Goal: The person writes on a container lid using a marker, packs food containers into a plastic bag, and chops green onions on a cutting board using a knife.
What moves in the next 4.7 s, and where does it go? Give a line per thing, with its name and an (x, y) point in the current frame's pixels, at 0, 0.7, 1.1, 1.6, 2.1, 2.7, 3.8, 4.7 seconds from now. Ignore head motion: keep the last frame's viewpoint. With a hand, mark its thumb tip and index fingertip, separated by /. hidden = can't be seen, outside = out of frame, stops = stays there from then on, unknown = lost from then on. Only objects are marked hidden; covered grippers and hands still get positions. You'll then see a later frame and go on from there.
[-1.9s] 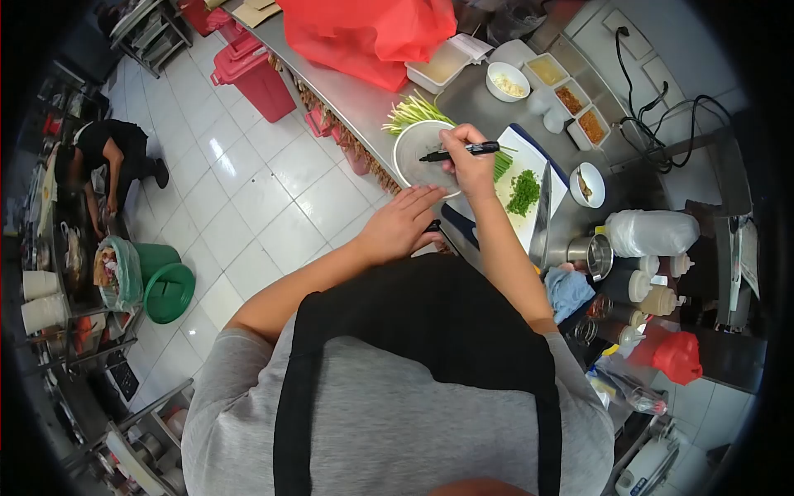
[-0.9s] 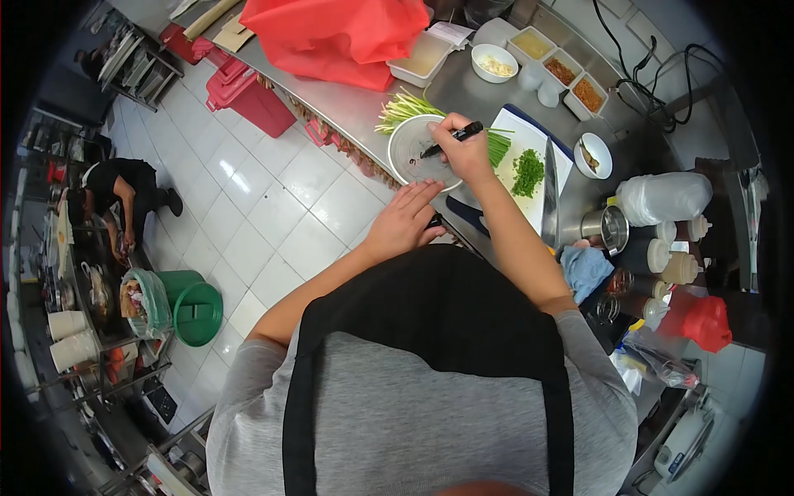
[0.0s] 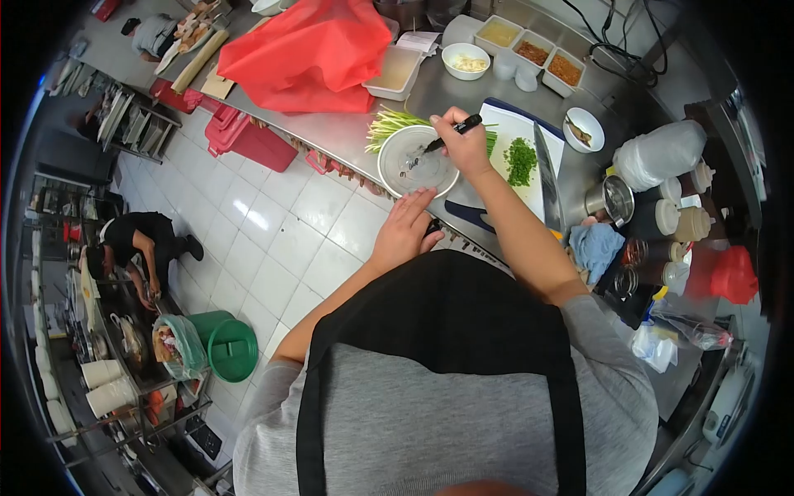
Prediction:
black marker: (452, 133) (455, 132) (460, 132) (501, 171) (561, 271) (706, 298) hidden hidden
black marker cap: (433, 226) (430, 228) (430, 227) (442, 205) (521, 263) hidden hidden hidden
round white lidded food container: (417, 162) (414, 163) (414, 162) (414, 161) (414, 161) (414, 161) (423, 166) (331, 44)
left hand: (440, 236)/(425, 223) (439, 236)/(426, 222) (438, 236)/(426, 221) (456, 216)/(446, 204) (534, 280)/(528, 259) (646, 308)/(642, 207) (284, 70)/(282, 55) (273, 83)/(281, 72)
right hand: (430, 120)/(439, 134) (436, 119)/(445, 131) (442, 117)/(453, 131) (483, 144)/(491, 166) (575, 273)/(584, 271) (707, 298)/(712, 298) (447, 170)/(449, 184) (342, 39)/(369, 43)

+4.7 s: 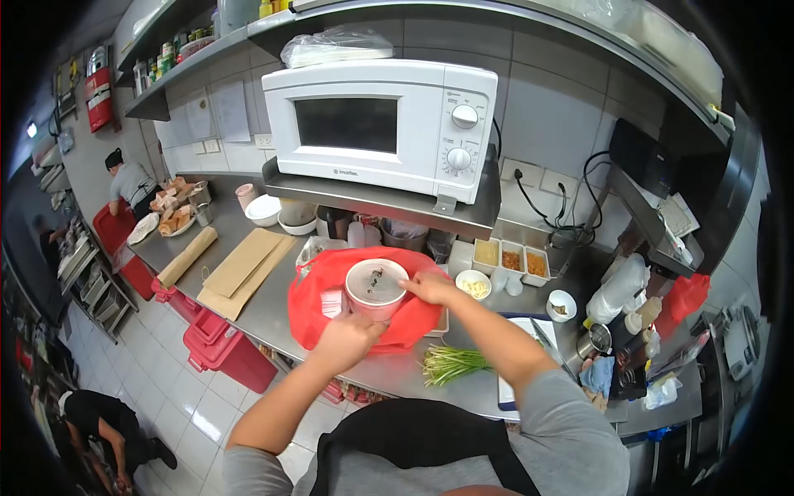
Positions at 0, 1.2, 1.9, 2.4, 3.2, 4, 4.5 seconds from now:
large red bag: (366, 308) (359, 310) (359, 315) (382, 308) (364, 278) (348, 269) (335, 276)
left hand: (373, 337)/(379, 327) (307, 358)/(286, 323) (278, 269)/(282, 273) (293, 288)/(290, 273) (292, 222)/(291, 219) (245, 211)/(254, 211) (303, 143)/(304, 111)
right hand: (399, 286)/(413, 287) (338, 373)/(334, 351) (429, 296)/(432, 293) (451, 302)/(448, 294) (452, 147)/(442, 145) (427, 129)/(419, 130) (277, 129)/(286, 129)

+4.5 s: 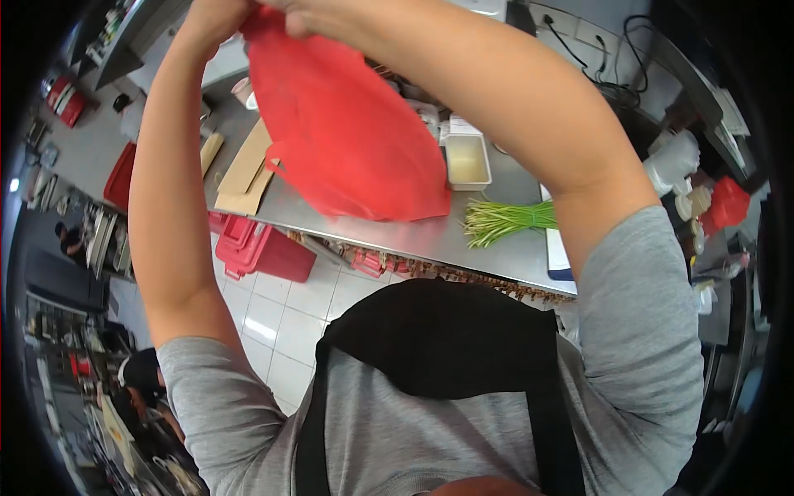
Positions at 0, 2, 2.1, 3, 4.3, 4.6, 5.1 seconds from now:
large red bag: (347, 130) hidden (624, 122) hidden (728, 188) (724, 186) (721, 197)

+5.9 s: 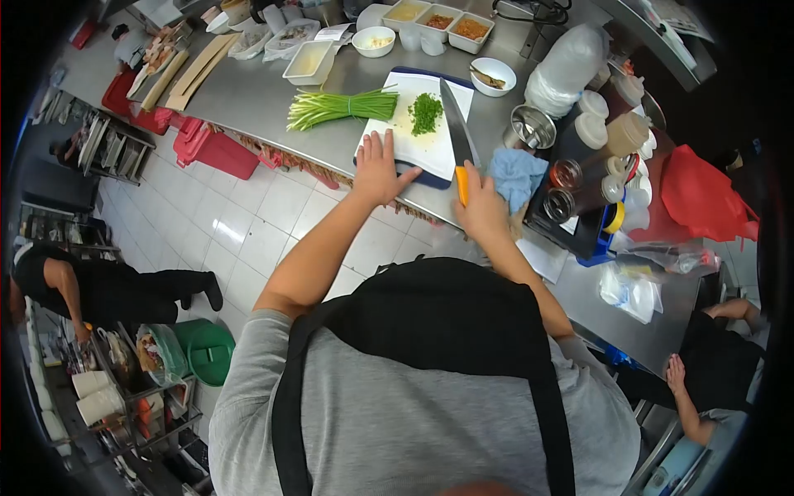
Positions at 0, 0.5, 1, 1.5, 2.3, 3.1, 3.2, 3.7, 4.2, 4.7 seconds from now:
yellow-handled knife: (459, 146) (464, 136) (460, 143) (474, 121) (458, 130) (462, 136) (463, 140) (457, 144) (451, 138) (441, 157)
rectangular white plastic tub: (309, 62) (309, 62) (311, 56) (379, 37) (432, 52) stops
bunch of green onions: (344, 108) (344, 108) (344, 108) (344, 108) (344, 108) (344, 108) (344, 108) (344, 108) (330, 102) (312, 101)
left hand: (417, 170)/(385, 131) (425, 135)/(421, 105) (334, 66)/(316, 47) (351, 51)/(355, 45) (402, 61)/(422, 59) (414, 62)/(428, 62) (412, 62)/(432, 62) (395, 68)/(405, 53) (321, 118)/(346, 89) (409, 131)/(429, 111)
right hand: (459, 203)/(471, 165) (468, 184)/(481, 153) (441, 185)/(463, 165) (452, 164)/(469, 143) (445, 178)/(461, 154) (446, 183)/(463, 161) (443, 187)/(463, 167) (451, 189)/(462, 161) (456, 189)/(464, 159) (451, 220)/(455, 179)

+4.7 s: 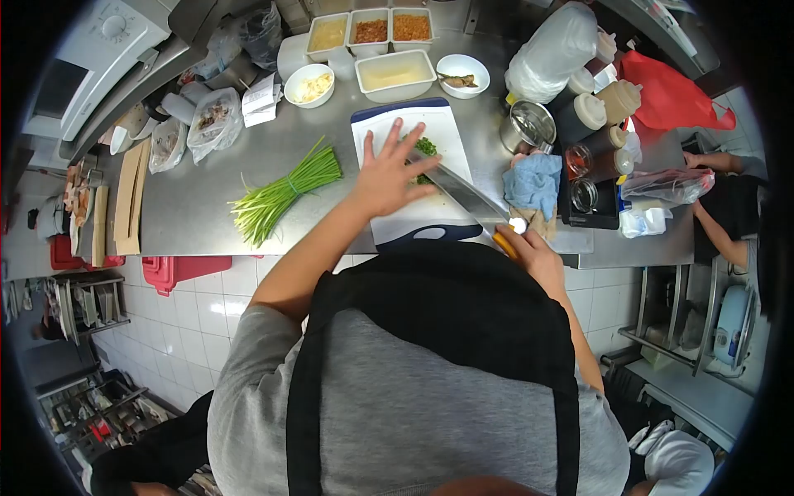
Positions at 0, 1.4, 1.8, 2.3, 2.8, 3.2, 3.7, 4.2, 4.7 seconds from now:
yellow-handled knife: (471, 202) (474, 200) (479, 193) (484, 190) (483, 189) (466, 215) (474, 245) (469, 227) (453, 219)
left hand: (429, 189)/(439, 158) (429, 173)/(399, 126) (460, 247)/(478, 209) (435, 191)/(402, 133) (428, 180)/(418, 129) (421, 196)/(428, 156) (444, 204)/(440, 149) (431, 178)/(424, 126) (415, 130)/(417, 122)
right hand: (511, 263)/(503, 227) (503, 255)/(503, 224) (515, 237)/(502, 215) (513, 244)/(513, 212) (510, 246)/(510, 215) (498, 289)/(498, 252) (486, 317)/(493, 288) (483, 276)/(481, 252) (461, 260)/(461, 236)

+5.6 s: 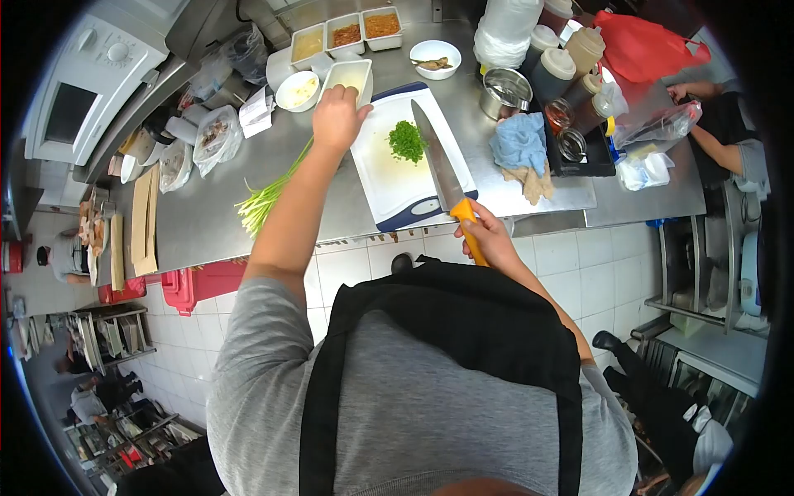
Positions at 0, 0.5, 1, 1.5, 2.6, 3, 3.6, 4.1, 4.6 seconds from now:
yellow-handled knife: (448, 184) (449, 181) (425, 192) (422, 183) (361, 124) (347, 119) (353, 120) (353, 126) (365, 131)
pile of chopped green onions: (406, 141) (408, 141) (410, 138) (411, 134) (343, 98) (333, 84) (339, 84) (338, 88) (339, 99)
left hand: (366, 102)/(355, 95) (407, 135)/(384, 114) (417, 125)/(406, 111) (401, 116)/(404, 107) (305, 58)/(329, 54) (319, 53)/(321, 49) (330, 59)/(324, 50) (323, 58)/(323, 51) (310, 55)/(315, 50)
right hand: (465, 222)/(463, 200) (467, 225)/(467, 197) (436, 226)/(439, 199) (428, 222)/(434, 192) (362, 154)/(373, 126) (358, 150)/(361, 122) (364, 146)/(365, 122) (366, 152)/(366, 129) (375, 156)/(376, 133)

